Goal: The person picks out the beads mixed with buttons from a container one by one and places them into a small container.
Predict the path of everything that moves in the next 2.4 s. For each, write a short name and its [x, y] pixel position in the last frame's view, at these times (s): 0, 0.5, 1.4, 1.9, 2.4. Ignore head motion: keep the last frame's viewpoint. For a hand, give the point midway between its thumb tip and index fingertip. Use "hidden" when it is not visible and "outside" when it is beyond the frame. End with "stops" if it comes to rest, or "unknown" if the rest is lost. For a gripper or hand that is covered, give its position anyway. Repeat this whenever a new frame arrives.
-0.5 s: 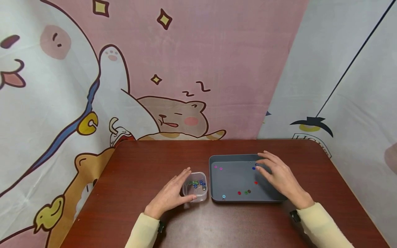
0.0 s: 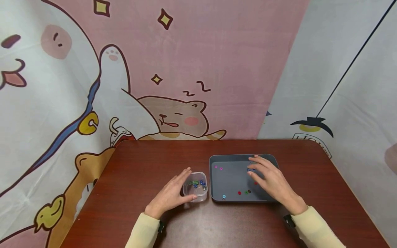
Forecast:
small blue bead: [248, 169] [241, 174] [221, 177] [210, 181] [204, 183]
right hand: [254, 172] [246, 176] [226, 180] [215, 184] [209, 185]

